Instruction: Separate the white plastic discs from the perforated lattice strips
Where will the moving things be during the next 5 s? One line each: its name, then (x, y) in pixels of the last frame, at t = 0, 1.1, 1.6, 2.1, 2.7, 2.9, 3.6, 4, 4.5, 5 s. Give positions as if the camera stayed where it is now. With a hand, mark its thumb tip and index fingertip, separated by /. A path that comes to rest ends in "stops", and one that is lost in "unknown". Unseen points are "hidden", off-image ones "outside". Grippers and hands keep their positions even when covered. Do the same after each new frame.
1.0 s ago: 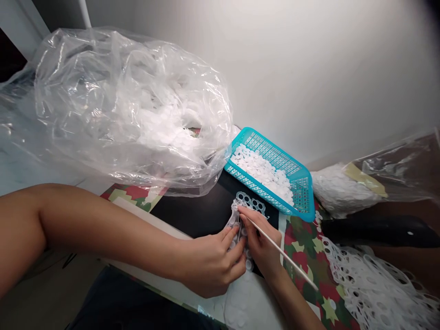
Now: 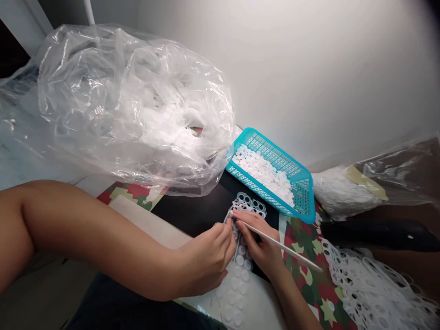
thin white stick: (280, 246) (282, 249) (278, 255) (272, 266) (321, 248) (334, 267) (279, 266) (279, 266) (276, 279) (278, 273)
left hand: (229, 268)/(235, 235) (229, 264)/(237, 238) (229, 267)/(235, 238) (227, 266)/(231, 247) (221, 263)/(235, 247) (224, 275)/(240, 254) (225, 277)/(237, 248) (224, 278)/(237, 249) (223, 277)/(237, 251) (223, 282)/(237, 254)
right hand: (242, 225)/(232, 216) (242, 226)/(232, 219) (240, 226)/(230, 217) (245, 225)/(235, 211) (292, 211)/(290, 199) (286, 216)/(282, 206) (240, 238)/(233, 233) (240, 238)/(233, 234) (239, 238)/(229, 234) (242, 234)/(231, 227)

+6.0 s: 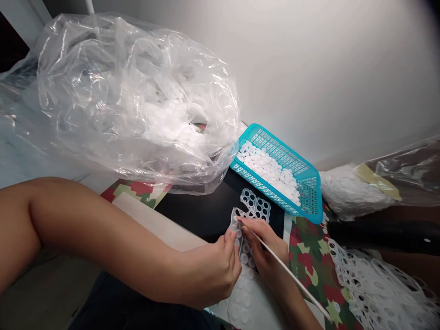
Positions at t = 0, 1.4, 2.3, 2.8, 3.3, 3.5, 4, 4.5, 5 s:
thin white stick: (287, 270) (295, 278) (293, 280) (289, 288) (295, 273) (324, 265) (308, 283) (307, 281) (290, 296)
right hand: (249, 231)/(240, 223) (253, 239)/(244, 233) (250, 242)/(241, 236) (251, 238)/(240, 230) (256, 229)/(250, 220) (276, 225)/(273, 216) (262, 242)/(254, 234) (260, 245)/(252, 240) (260, 249)/(247, 237)

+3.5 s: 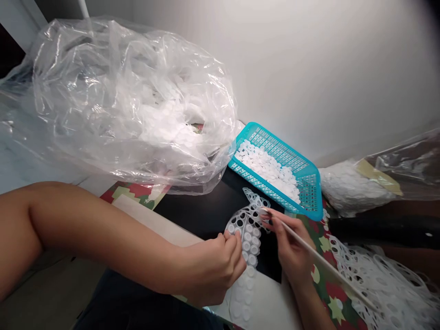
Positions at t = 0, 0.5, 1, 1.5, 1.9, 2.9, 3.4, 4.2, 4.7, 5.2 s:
thin white stick: (323, 261) (307, 280) (307, 278) (290, 294) (305, 272) (294, 296) (330, 272) (322, 282) (317, 273) (310, 292)
left hand: (230, 281)/(241, 249) (234, 281)/(236, 250) (234, 282)/(236, 251) (234, 283)/(237, 251) (234, 283)/(234, 253) (234, 282)/(235, 251) (234, 283)/(234, 254) (234, 283)/(236, 252) (233, 283)/(236, 252) (233, 283)/(256, 249)
right hand: (275, 223)/(272, 214) (262, 240)/(253, 232) (260, 244)/(252, 238) (260, 247)/(247, 236) (261, 238)/(254, 232) (260, 242)/(247, 233) (287, 226)/(286, 215) (276, 237)/(268, 229) (266, 244)/(257, 238) (265, 243)/(254, 233)

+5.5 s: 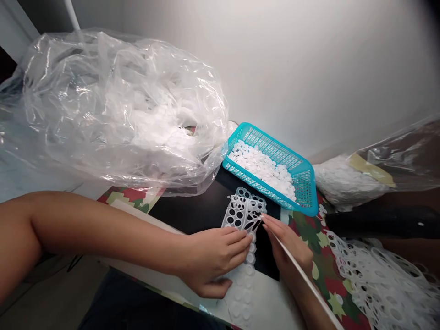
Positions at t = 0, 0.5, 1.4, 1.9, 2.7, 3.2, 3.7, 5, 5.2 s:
thin white stick: (305, 277) (351, 258) (302, 257) (305, 272) (339, 278) (317, 290) (320, 283) (287, 292) (299, 280)
left hand: (229, 285)/(251, 251) (229, 285)/(252, 250) (234, 289)/(249, 268) (233, 289)/(249, 267) (227, 289)/(246, 268) (230, 290)/(248, 270) (232, 291)/(249, 264) (237, 294)/(251, 266) (237, 293)/(252, 267)
right hand: (267, 231)/(259, 219) (306, 216)/(304, 208) (257, 242)/(248, 239) (259, 248)/(248, 245) (280, 237)/(273, 224) (264, 254)/(252, 246) (267, 256)/(255, 249) (249, 248)/(237, 236) (249, 248)/(238, 240)

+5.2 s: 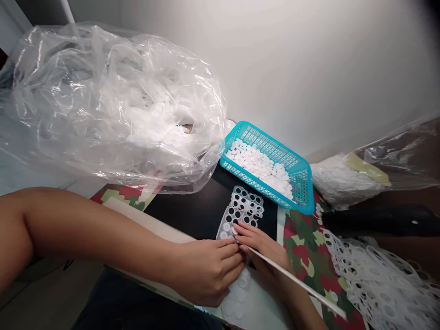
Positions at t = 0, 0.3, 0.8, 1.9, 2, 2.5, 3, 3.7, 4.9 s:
thin white stick: (294, 278) (291, 282) (281, 290) (280, 276) (279, 281) (281, 265) (331, 255) (288, 261) (282, 283)
right hand: (245, 246)/(234, 239) (243, 246)/(232, 238) (246, 241)/(234, 227) (236, 240)/(225, 233) (236, 240)/(225, 232) (243, 226)/(232, 217) (294, 210)/(291, 199) (244, 237)/(234, 232) (241, 239)/(228, 227)

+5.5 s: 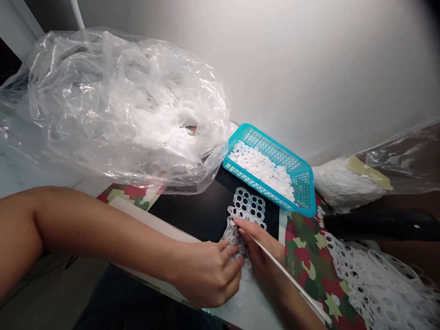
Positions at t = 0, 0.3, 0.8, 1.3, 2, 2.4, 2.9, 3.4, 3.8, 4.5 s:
thin white stick: (286, 273) (287, 273) (287, 282) (283, 254) (283, 263) (285, 264) (290, 271) (304, 275) (293, 268) (293, 271)
left hand: (227, 288)/(242, 271) (226, 288)/(242, 271) (226, 287)/(240, 272) (227, 286)/(237, 266) (224, 281)/(237, 263) (224, 282)/(238, 264) stops
right hand: (247, 234)/(235, 222) (246, 231)/(236, 221) (241, 237)/(230, 227) (240, 238)/(229, 235) (240, 239)/(228, 235) (241, 239)/(229, 236) (246, 234)/(235, 223) (255, 239)/(243, 229) (246, 246)/(235, 242) (245, 246)/(234, 242)

